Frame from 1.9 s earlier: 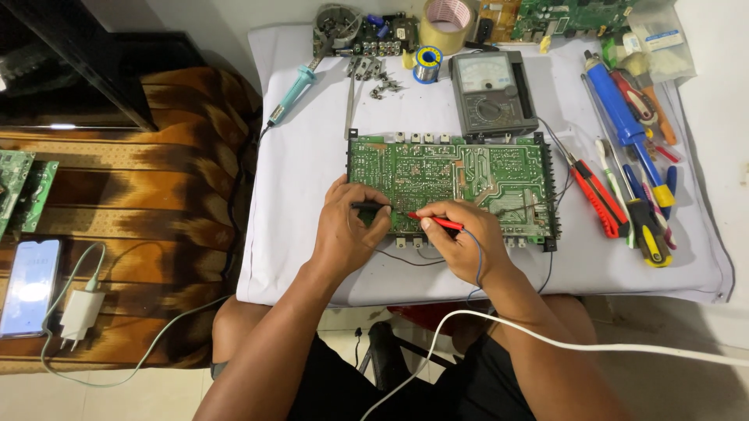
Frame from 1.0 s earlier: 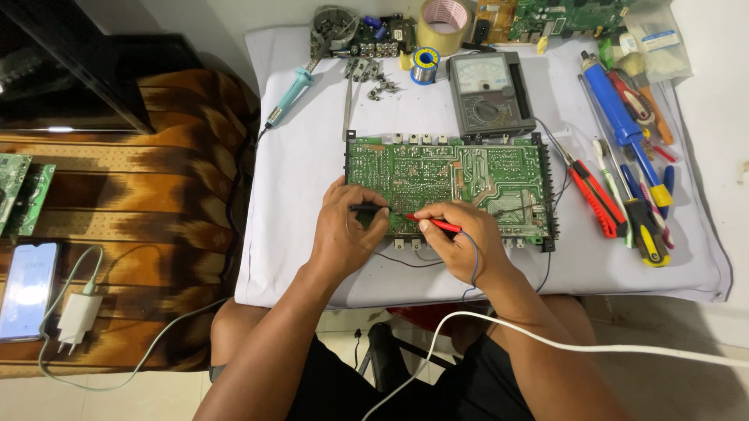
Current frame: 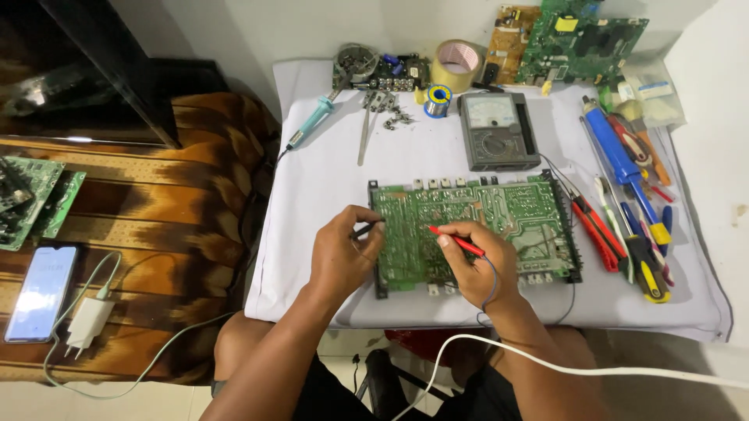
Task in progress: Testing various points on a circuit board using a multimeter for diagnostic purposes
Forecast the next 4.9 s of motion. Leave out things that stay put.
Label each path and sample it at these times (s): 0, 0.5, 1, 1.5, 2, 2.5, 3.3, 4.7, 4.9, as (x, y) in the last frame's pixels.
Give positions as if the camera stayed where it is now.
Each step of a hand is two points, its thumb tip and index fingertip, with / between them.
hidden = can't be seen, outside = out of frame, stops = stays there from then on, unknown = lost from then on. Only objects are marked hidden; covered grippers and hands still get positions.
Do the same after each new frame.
red multimeter probe: (459, 241) (448, 255) (577, 263) (705, 262) (624, 265) (624, 258) (666, 248) (437, 234) (441, 231)
black multimeter probe: (365, 228) (372, 224) (411, 233) (404, 246) (434, 338) (434, 302) (372, 248) (351, 199) (362, 200)
left hand: (382, 232)/(378, 221) (389, 219)/(384, 207) (416, 235)/(421, 227) (424, 247)/(424, 232) (465, 367)/(466, 370) (448, 310)/(467, 312) (391, 243)/(399, 224) (365, 194)/(366, 184) (381, 201)/(376, 190)
right hand: (445, 237)/(443, 231) (435, 254)/(426, 247) (566, 265)/(548, 252) (711, 260)/(698, 248) (609, 254)/(604, 243) (601, 289)/(610, 258) (612, 248)/(656, 231) (426, 232)/(425, 220) (430, 230)/(429, 220)

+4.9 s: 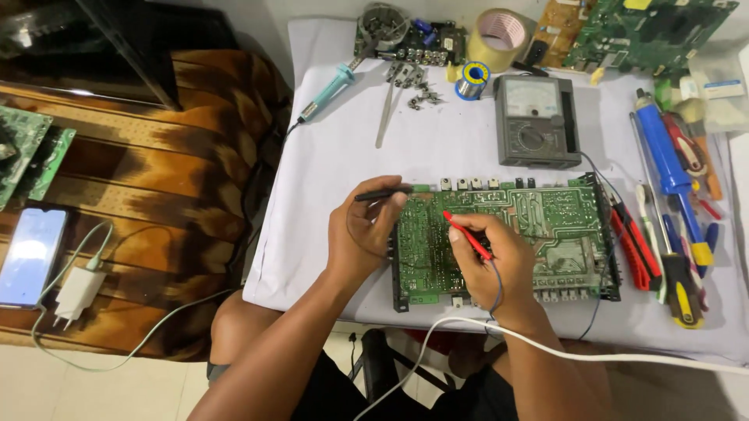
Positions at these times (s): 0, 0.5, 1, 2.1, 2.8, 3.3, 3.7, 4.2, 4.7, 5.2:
black multimeter probe: (382, 193) (389, 197) (392, 203) stops
left hand: (403, 196)/(398, 182) (410, 203)/(409, 192) (415, 209)/(409, 197) (414, 210)/(406, 203) stops

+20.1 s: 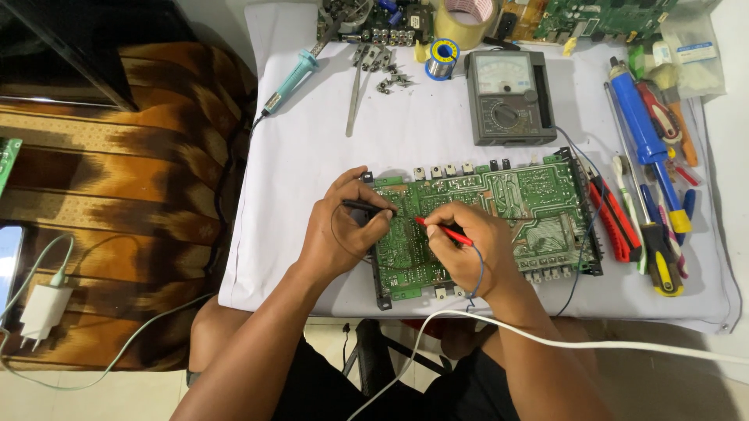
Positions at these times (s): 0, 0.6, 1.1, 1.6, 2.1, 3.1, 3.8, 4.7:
large green circuit board with black end brackets: (480, 227) (480, 227) (480, 227) (474, 231) (460, 225) (466, 228) stops
red multimeter probe: (446, 230) (444, 232) (483, 219) (597, 203) (564, 191) (451, 221) (435, 229) (445, 222)
black multimeter probe: (364, 206) (364, 207) (362, 204) (352, 222) (338, 202) (350, 203) (347, 179) (351, 188)
left hand: (389, 216)/(387, 208) (389, 216)/(386, 209) (386, 206)/(380, 196) (376, 223)/(368, 217) (359, 197)/(350, 196) (379, 200)/(369, 198) (370, 171)/(366, 170) (375, 187)/(368, 179)
right hand: (429, 228)/(428, 225) (428, 227)/(427, 226) (470, 213)/(464, 206) (576, 190)/(577, 183) (553, 182)/(553, 176) (434, 218)/(434, 208) (420, 226)/(421, 216) (431, 218)/(432, 214)

